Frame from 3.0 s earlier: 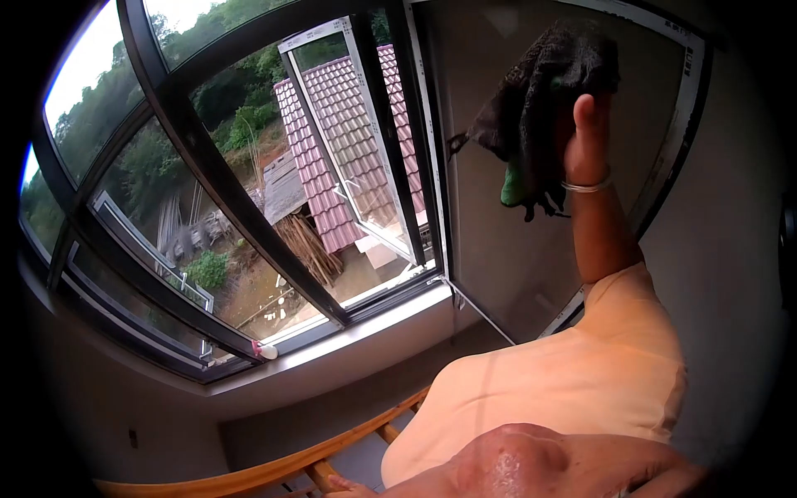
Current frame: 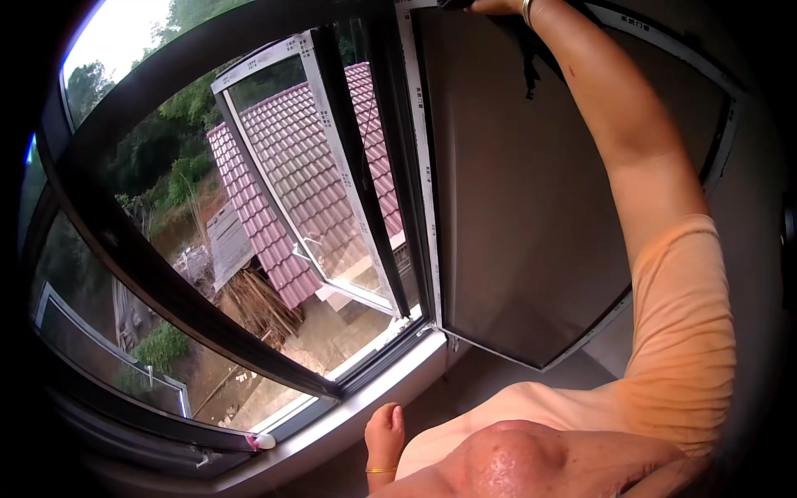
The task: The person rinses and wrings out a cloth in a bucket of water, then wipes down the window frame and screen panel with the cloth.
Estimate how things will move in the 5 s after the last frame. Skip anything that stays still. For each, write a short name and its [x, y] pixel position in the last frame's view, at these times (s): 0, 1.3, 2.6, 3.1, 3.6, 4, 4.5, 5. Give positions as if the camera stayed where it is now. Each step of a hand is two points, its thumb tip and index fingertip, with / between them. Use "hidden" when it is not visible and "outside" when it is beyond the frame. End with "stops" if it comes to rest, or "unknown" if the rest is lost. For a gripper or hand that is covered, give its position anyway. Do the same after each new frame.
dark gray and green cloth: [523, 31] hidden [714, 77] hidden [717, 313] hidden [665, 310] outside
framed mesh screen panel: [542, 187] [594, 195] [588, 210] [602, 193] [601, 190] [651, 202] [651, 202] [626, 218]
left hand: [399, 409]/[398, 408] outside outside outside outside [718, 317]/[729, 286] [669, 239]/[680, 231] unknown
right hand: outside [734, 77]/[730, 65] outside unknown

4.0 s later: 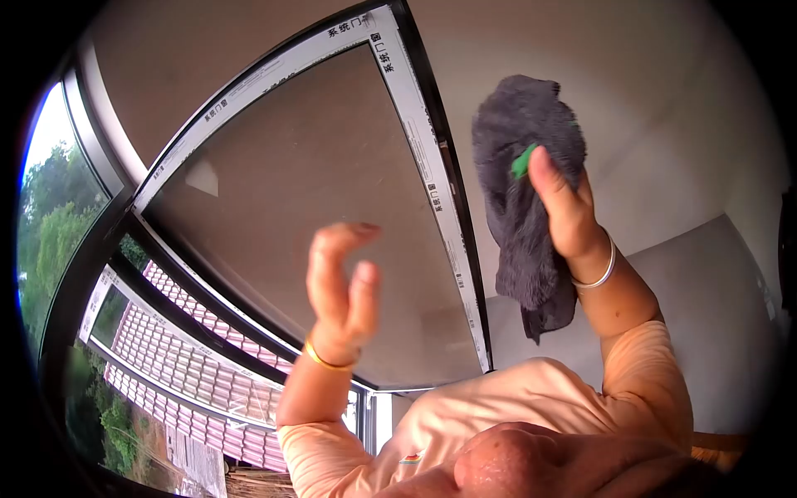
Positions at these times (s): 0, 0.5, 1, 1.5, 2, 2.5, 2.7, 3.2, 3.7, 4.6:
dark gray and green cloth: [526, 193] [329, 304] [137, 198] [130, 204] [127, 174] [139, 216] [145, 225] [135, 220] [142, 231] [239, 187]
framed mesh screen panel: [324, 218] [324, 218] [308, 254] [279, 247] [280, 239] [289, 249] [295, 244] [293, 238] [297, 233] [327, 231]
left hand: [371, 265]/[364, 234] [273, 276]/[293, 253] [171, 121]/[163, 96] [130, 199]/[136, 171] [132, 184]/[134, 169] [145, 193]/[132, 180] [129, 200]/[131, 190] [125, 206]/[127, 193] [126, 202]/[124, 190] [216, 70]/[220, 74]
right hand: [534, 146]/[506, 117] [444, 111]/[461, 75] [404, 221]/[412, 196] [429, 293]/[460, 225] [459, 301]/[497, 235] [438, 291]/[468, 218] [439, 290]/[461, 223] [443, 307]/[456, 228] [454, 292]/[472, 221] [431, 248]/[423, 194]

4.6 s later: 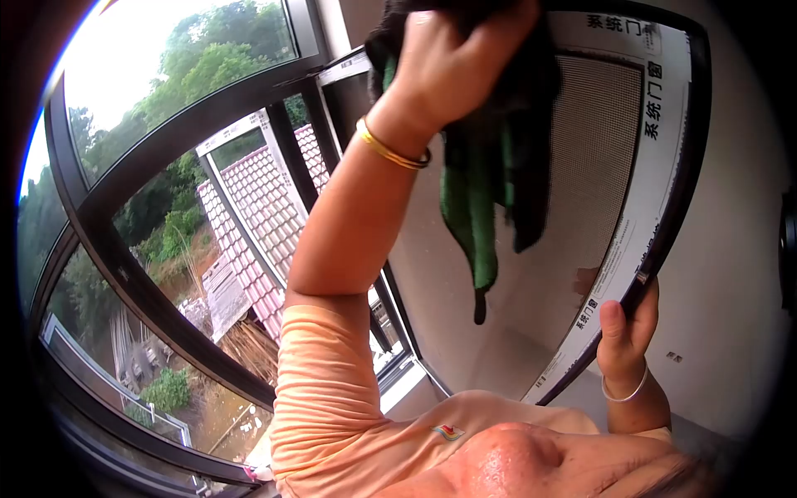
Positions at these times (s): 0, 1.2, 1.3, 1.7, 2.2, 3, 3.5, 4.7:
dark gray and green cloth: [492, 131] [325, 126] [323, 112] [319, 119] [324, 115] [323, 117] [316, 117] [321, 133]
framed mesh screen panel: [517, 218] [475, 182] [476, 181] [474, 188] [479, 192] [480, 196] [474, 198] [464, 201]
left hand: [531, 2]/[527, 8] [295, 94]/[310, 87] [291, 87]/[296, 85] [298, 90]/[305, 89] [301, 84]/[300, 87] [286, 85]/[300, 78] [282, 90]/[299, 81] [312, 61]/[307, 67]
right hand: [604, 309]/[625, 254] [623, 308]/[645, 261] [623, 311]/[644, 267] [648, 316]/[661, 277] [634, 341]/[656, 291] [635, 334]/[656, 290] [631, 329]/[642, 284] [627, 322]/[639, 272]

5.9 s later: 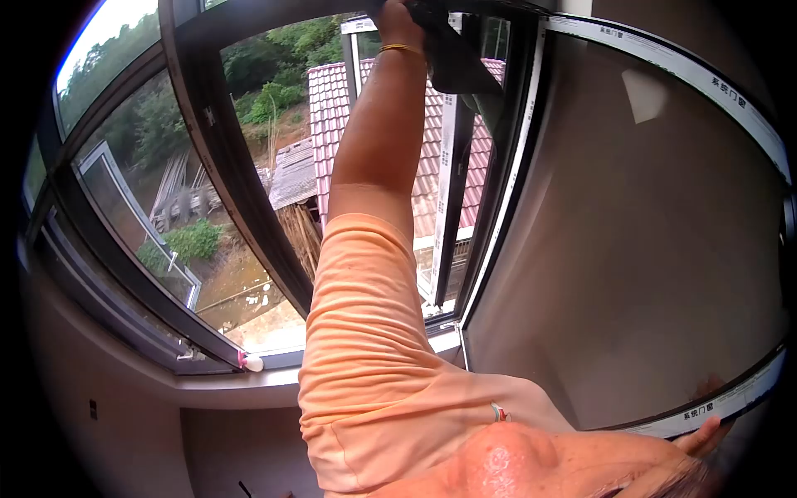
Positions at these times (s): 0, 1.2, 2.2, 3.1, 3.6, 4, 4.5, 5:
dark gray and green cloth: [455, 60] [416, 64] [536, 18] [204, 63] [245, 177] [360, 138] [564, 148] [551, 180]
framed mesh screen panel: [623, 230] [631, 240] [658, 250] [594, 240] [595, 264] [626, 252] [655, 245] [652, 241]
left hand: outside outside [541, 18]/[533, 12] [243, 46]/[239, 44] [220, 95]/[205, 94] [361, 72]/[355, 67] [576, 48]/[569, 47] [567, 156]/[559, 144]
right hand: [718, 419]/[731, 385] [711, 429]/[725, 401] [709, 431]/[726, 398] [717, 415]/[719, 384] [718, 422]/[717, 388] [711, 429]/[726, 391] [709, 435]/[729, 404] [711, 432]/[731, 395]

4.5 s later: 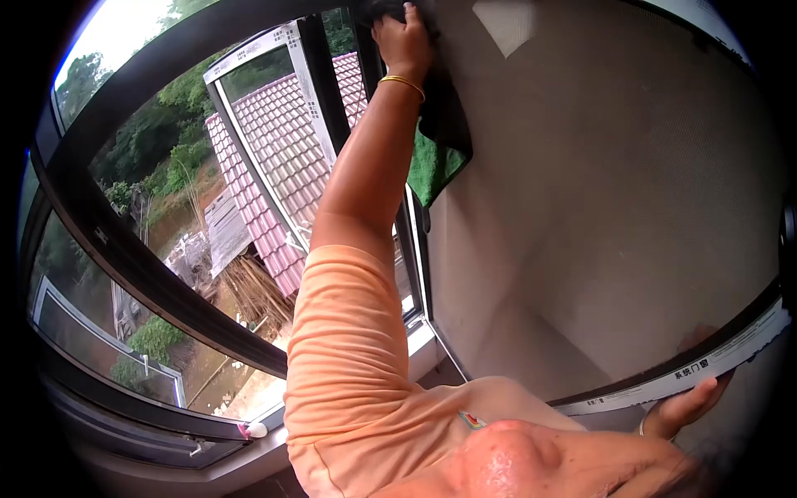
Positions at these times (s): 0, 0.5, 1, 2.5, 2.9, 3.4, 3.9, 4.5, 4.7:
dark gray and green cloth: [438, 118] [438, 157] [431, 171] [395, 164] [367, 128] [360, 143] [381, 127] [392, 189] [404, 242]
framed mesh screen panel: [579, 187] [572, 185] [579, 191] [543, 198] [538, 187] [525, 191] [541, 194] [528, 215] [531, 215]
left hand: [414, 4]/[409, 7] [446, 125]/[434, 115] [431, 138]/[423, 138] [392, 141]/[385, 139] [381, 127]/[373, 126] [378, 145]/[377, 144] [379, 92]/[362, 82] [390, 165]/[389, 161] [403, 227]/[402, 222]
right hand: [713, 383]/[729, 331] [715, 383]/[728, 323] [716, 378]/[724, 322] [716, 398]/[735, 347] [719, 406]/[698, 368] [708, 390]/[699, 346] [708, 400]/[716, 352] [703, 424]/[729, 381] [715, 424]/[738, 383]

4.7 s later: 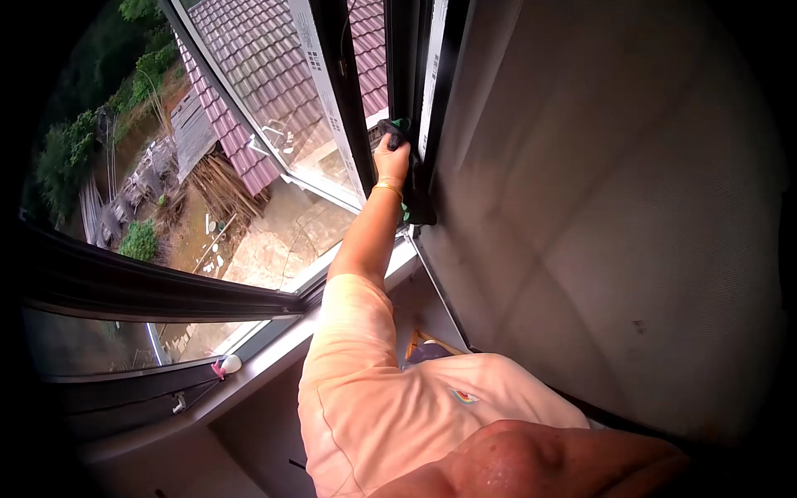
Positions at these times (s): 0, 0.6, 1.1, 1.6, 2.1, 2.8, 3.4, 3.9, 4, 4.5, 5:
dark gray and green cloth: [405, 162] [400, 149] [370, 118] [379, 137] [375, 152] [380, 147] [351, 36] [378, 86] [375, 43] outside outside
framed mesh screen panel: [592, 174] [609, 194] [592, 178] [576, 176] [571, 176] [589, 178] [651, 187] [667, 190] [675, 191] [664, 171] [680, 181]
left hand: [405, 142]/[404, 135] [418, 122]/[420, 120] [365, 92]/[342, 81] [371, 107]/[355, 97] [377, 148]/[364, 143] [368, 119]/[367, 116] [355, 26]/[332, 22] [361, 7]/[342, 9] outside unknown

